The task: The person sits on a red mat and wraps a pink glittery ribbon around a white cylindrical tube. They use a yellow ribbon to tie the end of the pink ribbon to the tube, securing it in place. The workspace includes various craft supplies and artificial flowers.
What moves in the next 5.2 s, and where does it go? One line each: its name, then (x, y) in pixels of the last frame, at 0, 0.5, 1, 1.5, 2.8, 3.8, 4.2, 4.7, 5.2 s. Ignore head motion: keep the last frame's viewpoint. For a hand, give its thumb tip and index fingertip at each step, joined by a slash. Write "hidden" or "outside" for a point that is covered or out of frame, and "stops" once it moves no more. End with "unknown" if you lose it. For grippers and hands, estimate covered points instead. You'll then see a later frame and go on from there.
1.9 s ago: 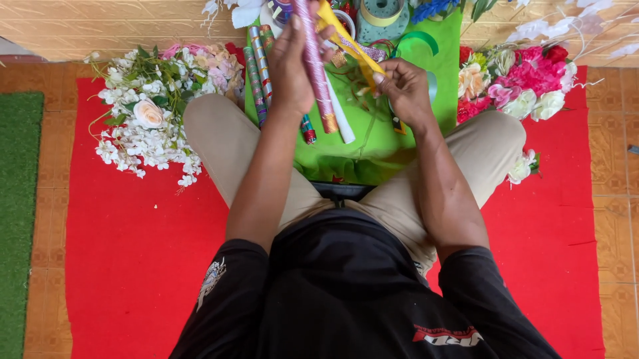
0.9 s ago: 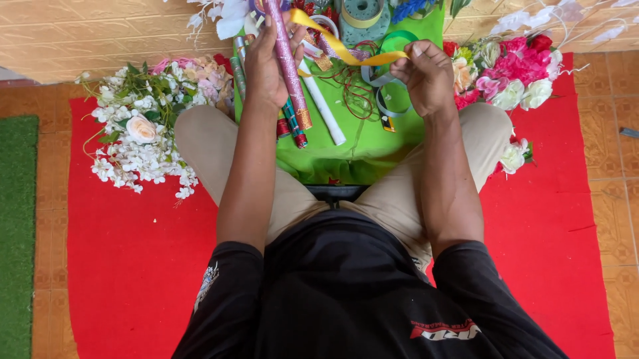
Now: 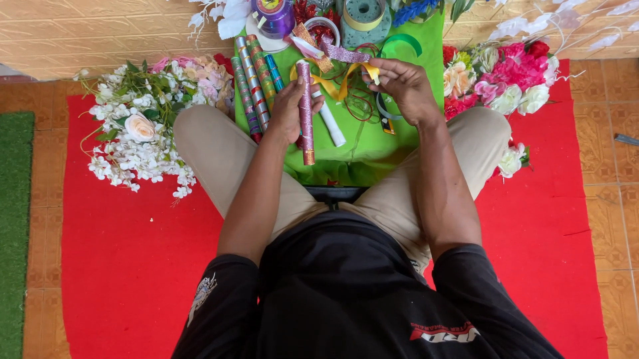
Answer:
pink glitter-wrapped tube: (306, 113) (309, 116) (307, 107) (303, 98) (326, 76) (347, 148) (342, 137) (299, 102) (325, 115)
yellow satin ribbon: (344, 85) (344, 72) (349, 74) (355, 84) (358, 88) (342, 83) (344, 82) (394, 60) (420, 75)
left hand: (303, 79)/(310, 78) (310, 84)/(318, 82) (297, 75)/(296, 76) (278, 73)/(281, 74) (289, 79)/(290, 72) (355, 128)/(360, 125) (347, 113)/(351, 104) (289, 72)/(297, 68) (331, 87)/(335, 87)
right hand: (376, 82)/(370, 61) (386, 66)/(384, 56) (390, 57)/(392, 63) (402, 52)/(409, 57) (378, 72)/(383, 67) (355, 104)/(356, 99) (360, 90)/(362, 88) outside outside/(454, 17)

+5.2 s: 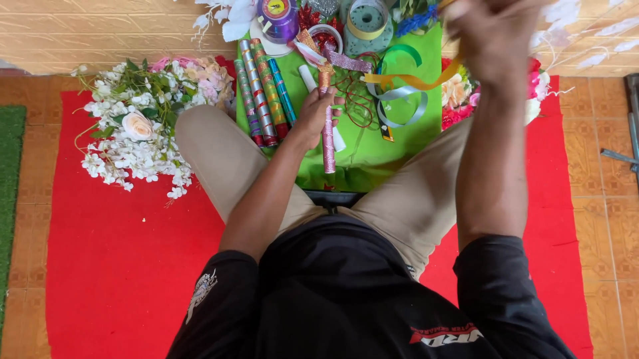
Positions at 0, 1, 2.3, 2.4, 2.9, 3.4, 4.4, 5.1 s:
pink glitter-wrapped tube: (327, 120) (333, 96) (336, 92) stops
yellow satin ribbon: (424, 84) (368, 79) (386, 59) (386, 60) (375, 88) stops
left hand: (334, 92)/(337, 92) (330, 76)/(344, 65) (334, 72)/(342, 89) (333, 72)/(342, 89) (330, 73)/(333, 93) (331, 73)/(346, 86) (339, 75)/(350, 81) (337, 74)/(348, 86)
right hand: (453, 6)/(459, 29) (351, 74)/(357, 75) (347, 84)/(354, 85) (347, 84)/(357, 87) (344, 87)/(355, 88) (350, 83)/(355, 76) (352, 80)/(352, 81) (352, 80)/(352, 81)

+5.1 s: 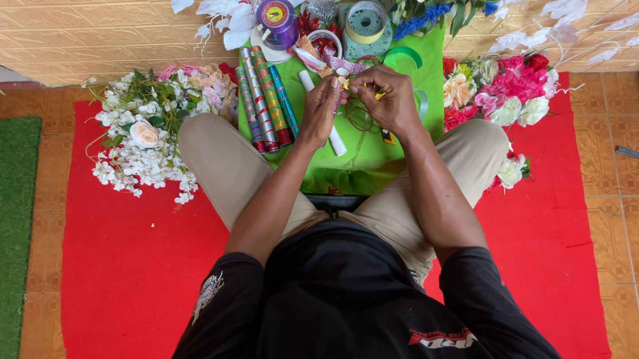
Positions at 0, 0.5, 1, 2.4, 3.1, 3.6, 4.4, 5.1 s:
pink glitter-wrapped tube: (337, 99) (337, 98) (336, 100) (326, 92) (327, 108) (328, 109) (329, 103) (332, 93)
yellow satin ribbon: (378, 95) (378, 95) (375, 94) (359, 79) (356, 82) (352, 83) (356, 89) (366, 87)
left hand: (336, 80)/(347, 91) (335, 80)/(347, 91) (334, 80)/(350, 90) (338, 86)/(337, 74) (343, 90)/(340, 82) (332, 81)/(334, 73) (317, 68)/(325, 65) (318, 68)/(325, 59)
right hand: (351, 85)/(351, 86) (350, 86)/(351, 86) (350, 86)/(353, 83) (356, 79)/(353, 72) (354, 79)/(357, 80) (356, 76)/(361, 65) (333, 125)/(326, 113) (346, 102)/(335, 97)

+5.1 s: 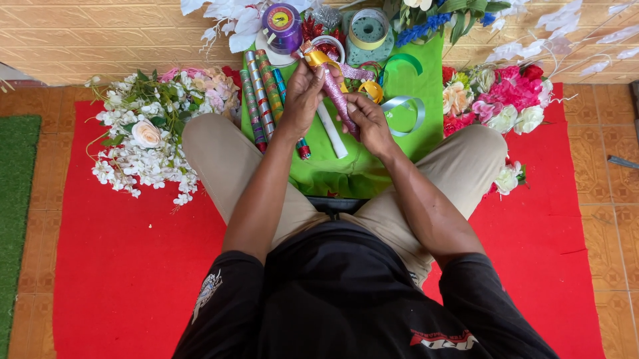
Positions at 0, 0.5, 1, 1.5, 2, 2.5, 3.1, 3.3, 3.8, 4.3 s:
pink glitter-wrapped tube: (335, 96) (337, 95) (344, 99) (343, 102) (339, 117) (329, 106) (321, 102) (321, 98) (321, 93) (324, 107)
yellow satin ribbon: (368, 91) (370, 91) (370, 91) (369, 91) (365, 95) (362, 102) (356, 106) (350, 96) (342, 95) (343, 101)
left hand: (322, 70)/(329, 62) (321, 72)/(331, 63) (338, 83)/(340, 81) (328, 80)/(336, 73) (341, 91)/(351, 77) (336, 89)/(335, 74) (322, 82)/(315, 70) (312, 77)/(307, 63) (313, 82)/(312, 68) (317, 95)/(314, 77)
right hand: (348, 105)/(338, 100) (342, 112)/(336, 106) (338, 109)/(345, 71) (340, 112)/(344, 75) (354, 81)/(343, 70) (348, 88)/(355, 91) (350, 83)/(354, 81) (338, 91)/(343, 71) (323, 111)/(332, 75) (324, 123)/(326, 87)

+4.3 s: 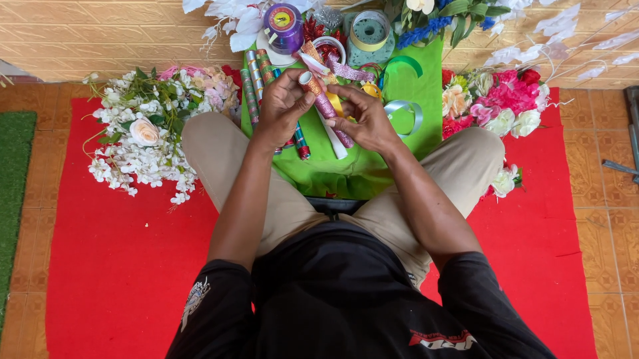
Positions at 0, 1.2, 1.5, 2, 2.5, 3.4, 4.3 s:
yellow satin ribbon: (344, 102) (341, 102) (342, 104) (342, 106) (341, 115) (351, 129) (347, 123)
left hand: (319, 95)/(317, 78) (330, 106)/(323, 92) stops
right hand: (325, 124)/(328, 88) (344, 98)/(338, 93) (346, 100)/(339, 94) (345, 100)/(337, 91) (336, 115)/(329, 90) (353, 99)/(340, 86) (343, 107)/(331, 93)

